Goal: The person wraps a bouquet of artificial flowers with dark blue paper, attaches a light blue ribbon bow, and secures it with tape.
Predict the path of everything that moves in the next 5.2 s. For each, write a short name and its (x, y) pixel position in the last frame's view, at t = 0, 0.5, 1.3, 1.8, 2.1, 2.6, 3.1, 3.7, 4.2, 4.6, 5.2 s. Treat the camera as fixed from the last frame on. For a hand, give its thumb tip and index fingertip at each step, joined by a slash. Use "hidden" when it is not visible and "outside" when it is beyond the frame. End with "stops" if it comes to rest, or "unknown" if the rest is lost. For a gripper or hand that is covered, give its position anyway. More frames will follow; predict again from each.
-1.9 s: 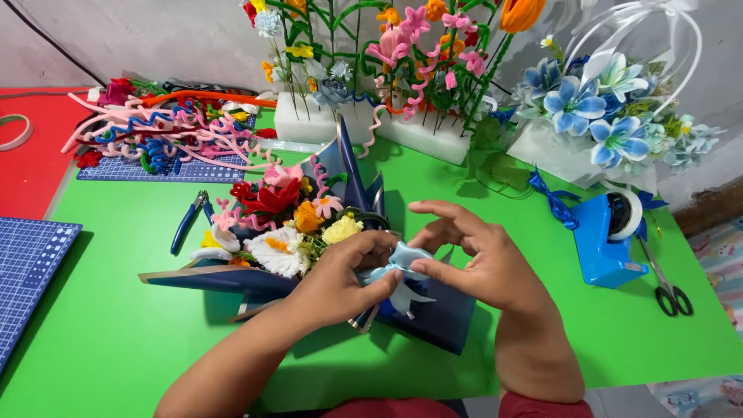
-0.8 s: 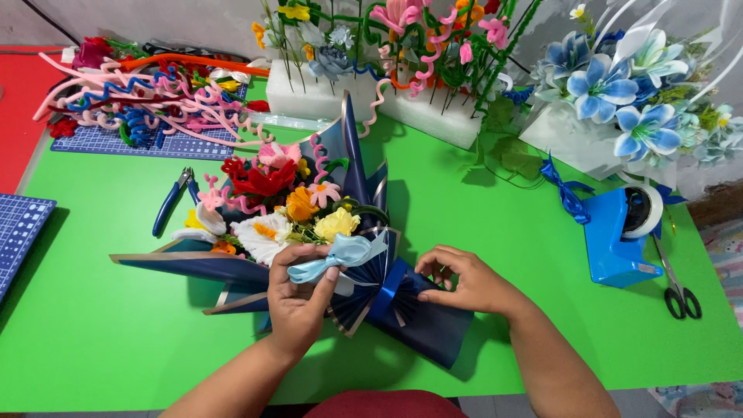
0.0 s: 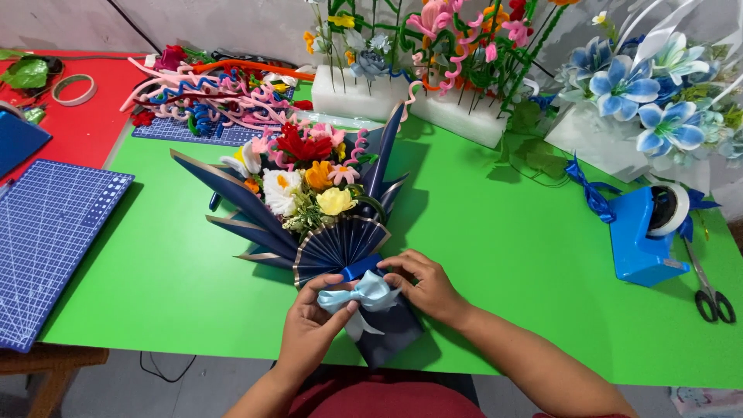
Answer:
light blue ribbon bow: (356, 297) (360, 304) (363, 310) (360, 312) (360, 312) (363, 306) (364, 306) (363, 307) (361, 306) (355, 308) (357, 285)
left hand: (353, 304)/(344, 281) (354, 314)/(344, 295) (356, 323)/(341, 304) (353, 325)/(339, 306) (353, 324)/(338, 305) (353, 319)/(338, 301) (354, 319)/(340, 302) (355, 319)/(343, 304) (355, 318)/(342, 303) (350, 320)/(334, 304) (357, 294)/(350, 284)
right hand: (386, 278)/(378, 266) (415, 265)/(412, 254) (692, 250)/(734, 242) (677, 235)/(721, 224) (703, 230)/outside (717, 298)/(728, 291) (690, 314)/(686, 284) (678, 316)/(679, 280) (682, 319)/(678, 281) (692, 319)/(678, 283) (698, 316)/(681, 284)

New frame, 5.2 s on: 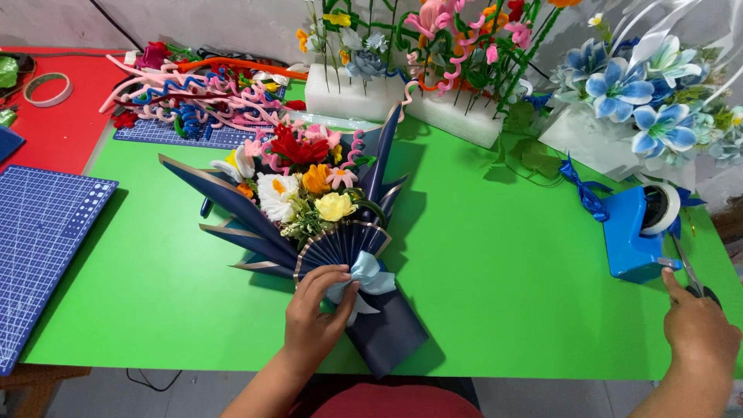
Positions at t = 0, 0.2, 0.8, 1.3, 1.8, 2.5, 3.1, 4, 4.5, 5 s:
light blue ribbon bow: (356, 279) (356, 277) (343, 297) stops
piece of clear tape: hidden hidden hidden hidden (497, 199) (399, 228) (388, 235) (371, 210) (381, 201) (379, 213)
left hand: (356, 288)/(349, 278) (352, 281)/(348, 275) (222, 240)/(193, 226) (191, 298)/(167, 295) (272, 222)/(250, 219) (396, 254)/(403, 204) (371, 232)/(373, 225) (323, 210)/(326, 209) (339, 213)/(339, 206) (361, 227)/(358, 218)

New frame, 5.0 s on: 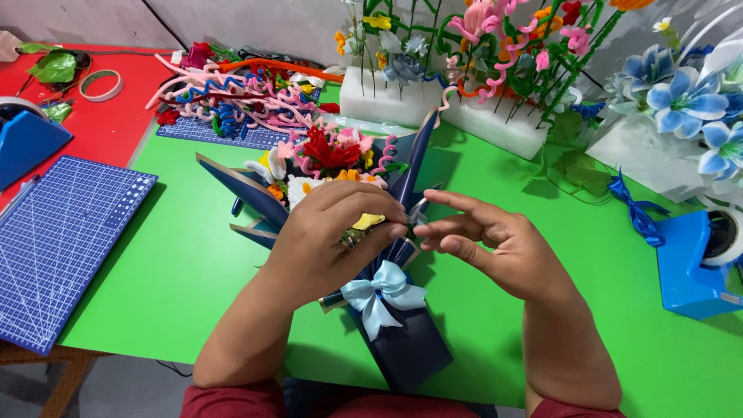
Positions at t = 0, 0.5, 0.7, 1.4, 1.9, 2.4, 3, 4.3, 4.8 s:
piece of clear tape: (418, 214) (427, 221) (434, 226) (442, 227) (440, 231) (444, 234) (440, 244) (445, 237) (445, 237)
left hand: (401, 227)/(400, 217) (420, 258)/(412, 244) (432, 267)/(426, 256) (441, 250)/(438, 244) (440, 250)/(442, 241) (440, 249)/(447, 240) (440, 253)/(445, 240) (440, 253)/(447, 217) (441, 257)/(447, 218)
right hand: (445, 243)/(428, 196) (448, 220)/(430, 200) (453, 213)/(438, 200) (446, 222)/(447, 203) (442, 244)/(444, 216) (452, 237)/(452, 191) (432, 262)/(448, 189) (445, 256)/(454, 180) (445, 256)/(454, 179)

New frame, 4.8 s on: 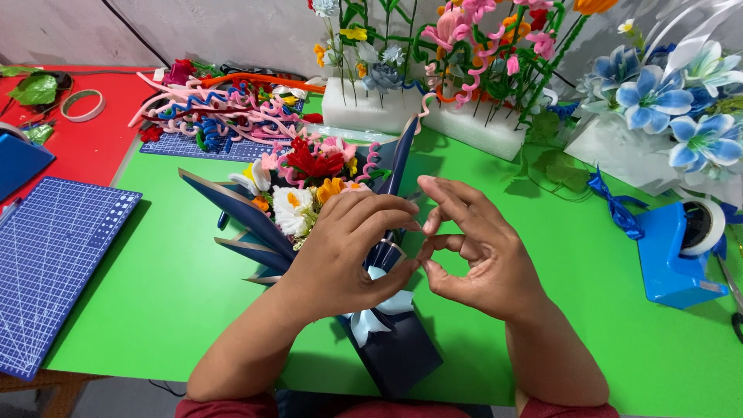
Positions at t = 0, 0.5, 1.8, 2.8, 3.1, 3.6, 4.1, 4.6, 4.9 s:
piece of clear tape: (421, 243) (422, 243) (418, 238) (413, 216) (418, 215) (410, 220) (412, 220) stops
left hand: (419, 262)/(421, 224) (419, 264)/(420, 224) (414, 262)/(419, 222) (406, 241)/(416, 239) (412, 251)/(415, 243) (408, 239)/(410, 226) (406, 239)/(416, 220) (405, 242)/(412, 212) (405, 239)/(410, 222)
right hand: (424, 261)/(426, 185) (425, 261)/(422, 188) (423, 260)/(422, 188) (442, 205)/(418, 188) (454, 207)/(431, 183) (432, 234)/(427, 201) (419, 238)/(419, 208) (419, 226)/(423, 221) (421, 219)/(425, 220)

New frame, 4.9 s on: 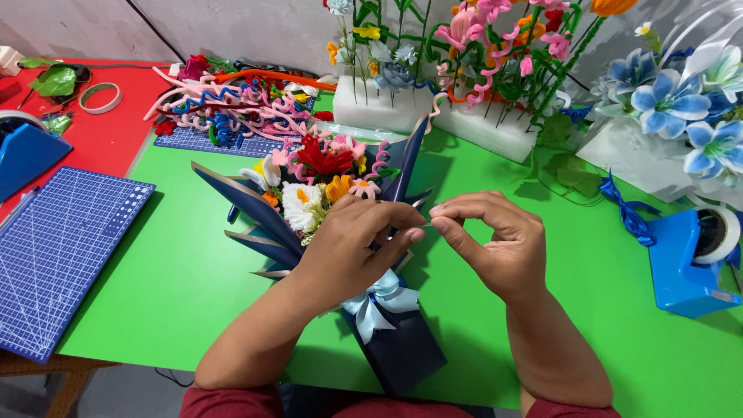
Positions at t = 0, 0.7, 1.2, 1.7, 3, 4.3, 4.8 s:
piece of clear tape: (426, 223) (434, 222) (438, 220) (441, 221) (436, 220) (423, 221) (416, 224)
left hand: (416, 237)/(422, 219) (426, 253)/(431, 243) (432, 259)/(443, 246) (436, 257)/(444, 246) (421, 244)/(429, 232) (416, 239)/(415, 242) (408, 236)/(409, 244)
right hand: (433, 217)/(437, 218) (441, 207)/(442, 196) (445, 196)/(448, 184) (454, 190)/(463, 184) (449, 229)/(451, 217) (436, 216)/(433, 227) (430, 222)/(428, 235)

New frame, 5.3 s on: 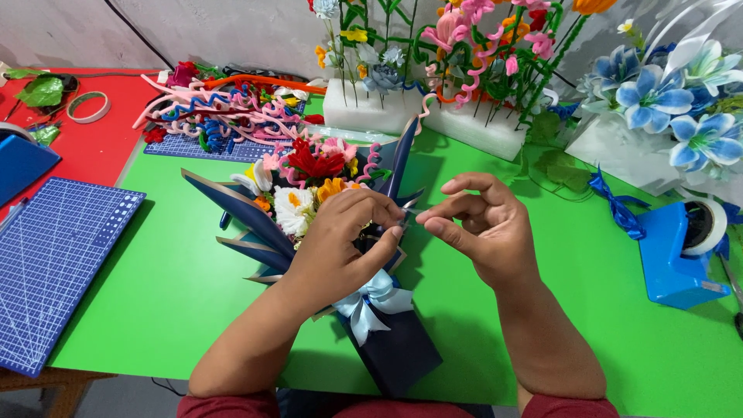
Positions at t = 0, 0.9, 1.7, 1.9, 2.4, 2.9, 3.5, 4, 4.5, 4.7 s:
left hand: (399, 229)/(399, 228) (402, 231)/(406, 221) (399, 231)/(416, 220) (400, 231)/(417, 220) (406, 235)/(425, 215) (408, 241)/(422, 211) (415, 246)/(422, 231) (413, 249)/(409, 242) (383, 216)/(382, 203) (375, 216)/(378, 204)
right hand: (427, 226)/(445, 194) (417, 231)/(427, 195) (420, 227)/(431, 193) (420, 229)/(431, 195) (424, 225)/(431, 199) (431, 216)/(423, 213) (427, 211)/(424, 218) (440, 205)/(432, 209) (424, 221)/(422, 232) (411, 236)/(411, 245)

